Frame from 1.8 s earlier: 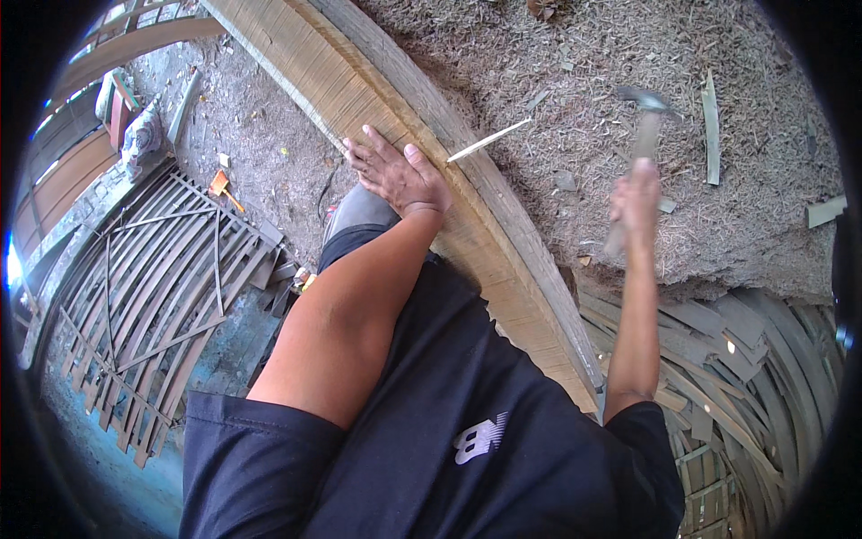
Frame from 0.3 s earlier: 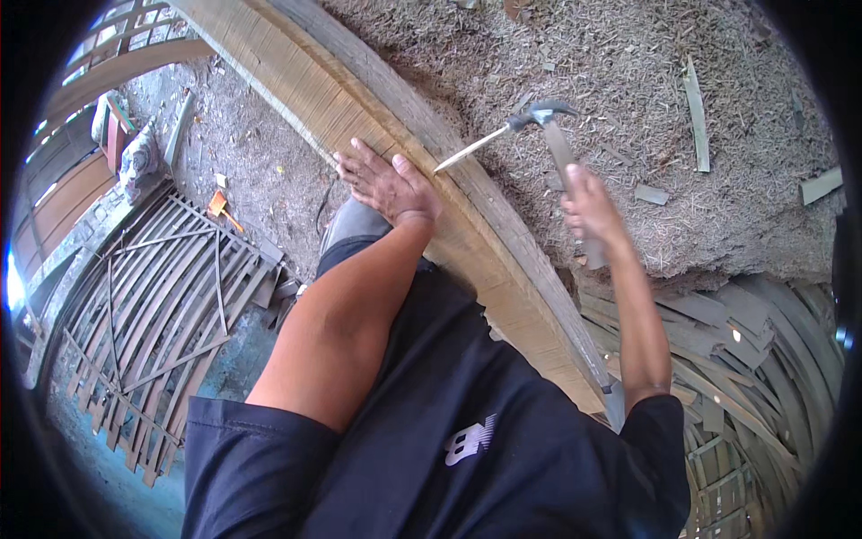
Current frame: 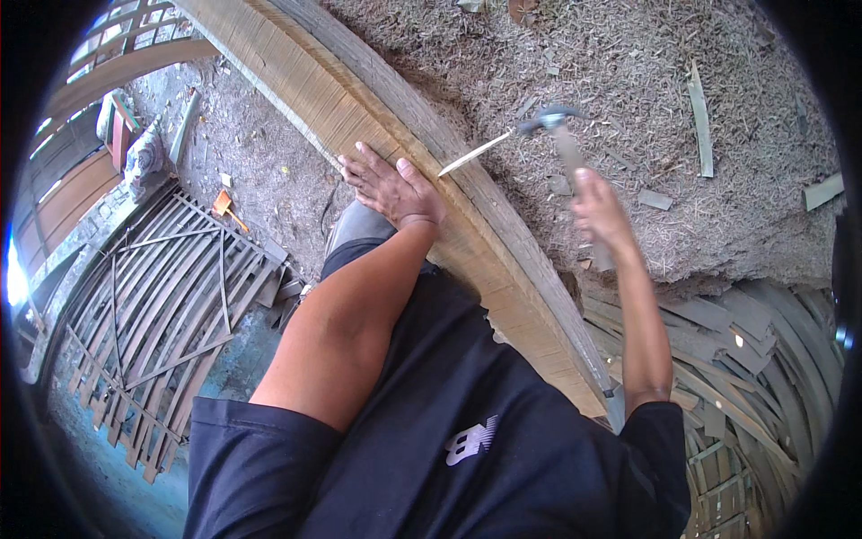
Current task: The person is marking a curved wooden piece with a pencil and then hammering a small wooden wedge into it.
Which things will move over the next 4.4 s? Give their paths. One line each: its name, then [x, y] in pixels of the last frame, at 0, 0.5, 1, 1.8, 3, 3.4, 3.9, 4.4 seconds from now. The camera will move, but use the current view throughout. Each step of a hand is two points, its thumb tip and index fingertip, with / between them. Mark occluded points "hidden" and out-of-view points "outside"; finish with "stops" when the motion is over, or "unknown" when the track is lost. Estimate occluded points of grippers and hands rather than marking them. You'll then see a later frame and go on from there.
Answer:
claw hammer with wooden handle: [571, 164] [567, 167] [675, 158] [646, 152] [694, 159] [584, 164] [695, 136] [656, 160]
right hand: [613, 153]/[602, 173] [621, 164]/[601, 175] [634, 164]/[618, 181] [629, 157]/[617, 172] [645, 165]/[636, 164] [653, 163]/[636, 176] [674, 141]/[654, 157] [645, 169]/[627, 189]

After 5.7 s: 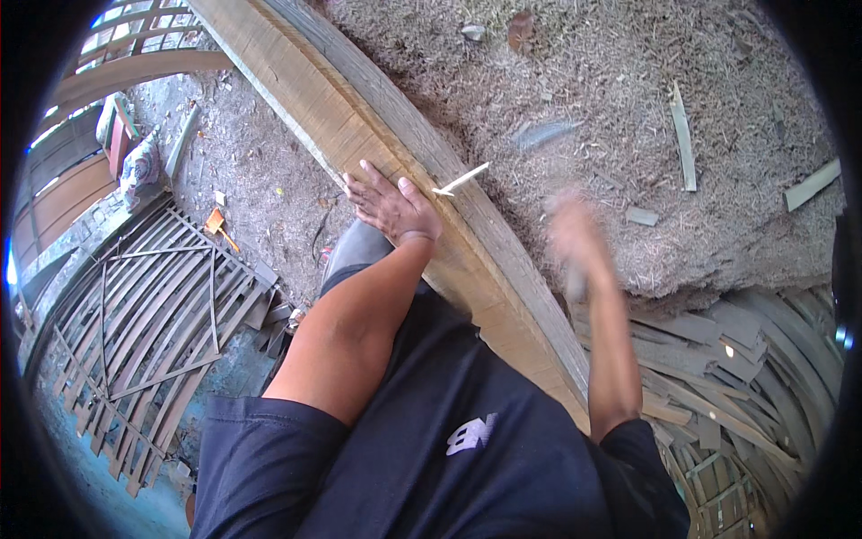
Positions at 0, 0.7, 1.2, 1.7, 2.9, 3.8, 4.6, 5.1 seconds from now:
claw hammer with wooden handle: [564, 189] [544, 217] [729, 195] [547, 220] [622, 182] [582, 162] [572, 187] [572, 187]
small pale wooden wedge: [463, 179] [463, 179] [463, 179] [463, 179] [463, 179] [463, 179] [446, 184] [457, 187]
pale frayed wood splinter: hidden hidden hidden hidden hidden hidden [443, 168] [600, 46]
right hand: [644, 201]/[638, 206] [602, 211]/[592, 214] [678, 189]/[666, 192] [636, 195]/[621, 204] [646, 186]/[632, 198] [592, 186]/[600, 167] [455, 154]/[457, 157] [506, 114]/[501, 88]

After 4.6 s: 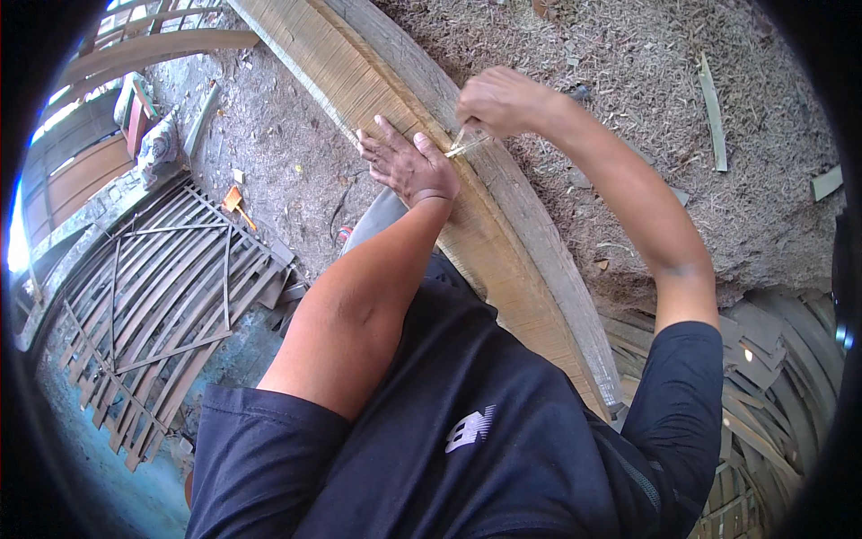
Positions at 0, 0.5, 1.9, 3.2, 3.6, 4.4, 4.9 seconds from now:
claw hammer with wooden handle: [613, 129] [613, 129] [613, 129] [602, 133] [575, 167] [689, 142] [568, 115]
pale frayed wood splinter: [466, 131] [626, 9] [626, 9] [626, 9] [626, 9] [626, 9] hidden
right hand: [479, 114]/[481, 118] [533, 68]/[527, 42] [525, 128]/[519, 111] [612, 158]/[624, 146] [585, 193]/[567, 202] [681, 153]/[660, 161] [547, 129]/[553, 106]

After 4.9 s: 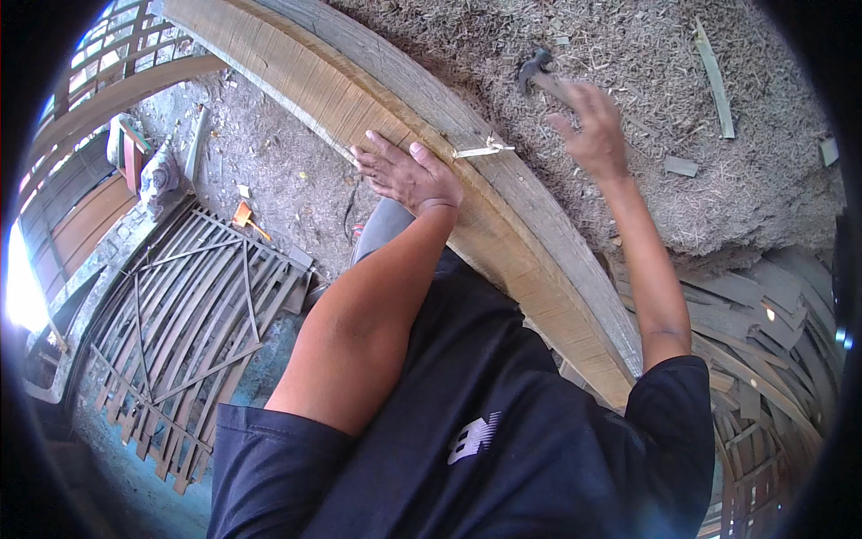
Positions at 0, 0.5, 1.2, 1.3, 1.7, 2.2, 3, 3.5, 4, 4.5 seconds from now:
small pale wooden wedge: [481, 151] [462, 142] hidden hidden hidden hidden hidden hidden [561, 12] [561, 12]
right hand: [545, 117]/[548, 92] [472, 122]/[484, 124] [464, 158]/[450, 148] [463, 158]/[454, 148] [470, 159]/[466, 158] [459, 135]/[458, 136] [556, 265]/[560, 255] [547, 261]/[554, 250] [502, 273]/[534, 231] [515, 272]/[536, 232]

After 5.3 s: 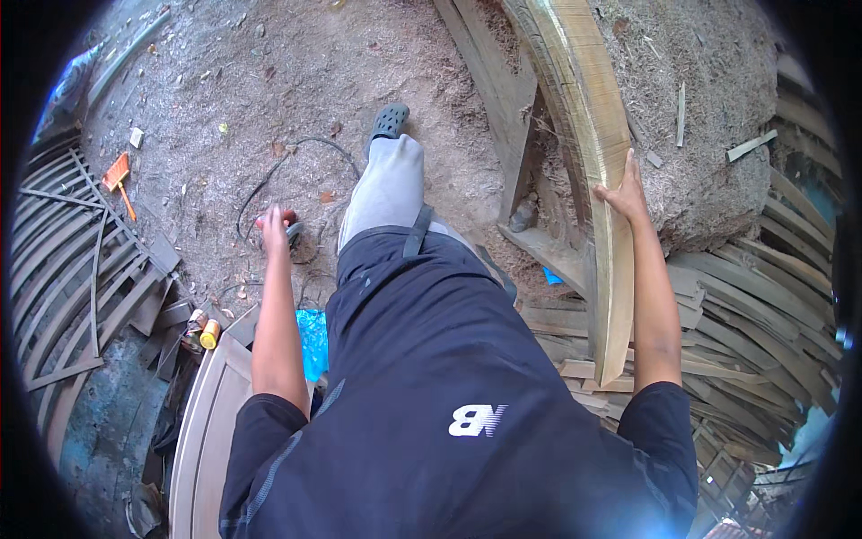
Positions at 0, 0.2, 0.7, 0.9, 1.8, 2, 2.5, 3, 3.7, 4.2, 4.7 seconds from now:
small pale wooden wedge: [629, 52] [629, 52] [629, 52] [629, 52] [629, 52] [629, 52] [629, 52] [629, 52] [701, 94] [741, 105] [738, 133]
left hand: [278, 207]/[285, 204] [291, 310]/[299, 319] [426, 83]/[416, 62] [574, 39]/[583, 23] [582, 52]/[596, 56] [594, 62]/[606, 65] [596, 88]/[605, 89] [589, 89]/[599, 92] [600, 91]/[607, 93] [742, 91]/[741, 96] [725, 95]/[719, 106]
right hand: [595, 186]/[633, 147] [588, 183]/[630, 146] [610, 132]/[625, 134] [613, 103]/[619, 107] [604, 103]/[596, 112] [604, 105]/[597, 113] [600, 106]/[595, 113] [622, 62]/[630, 63] [703, 93]/[702, 88] [740, 96]/[743, 103] [743, 122]/[738, 123]

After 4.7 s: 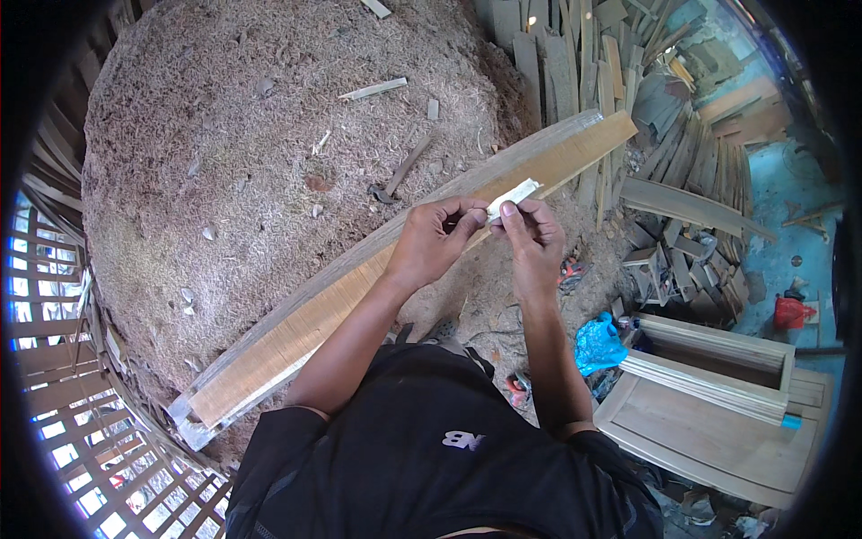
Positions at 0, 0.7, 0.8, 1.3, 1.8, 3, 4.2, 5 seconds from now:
small pale wooden wedge: [512, 199] [508, 235] [501, 234] [505, 237] [506, 248] [500, 319] [438, 270] [435, 269]
left hand: [483, 219]/[484, 208] [496, 251]/[496, 212] [496, 238]/[497, 221] [487, 209]/[490, 218] [497, 241]/[501, 237] [460, 240]/[468, 222] [451, 242]/[457, 220] [452, 243]/[459, 221]
right hand: [508, 206]/[505, 204] [523, 249]/[526, 236] [517, 258]/[519, 236] [519, 279]/[521, 232] [530, 274]/[528, 257] [499, 325]/[514, 314] [440, 281]/[449, 278] [436, 280]/[446, 275]

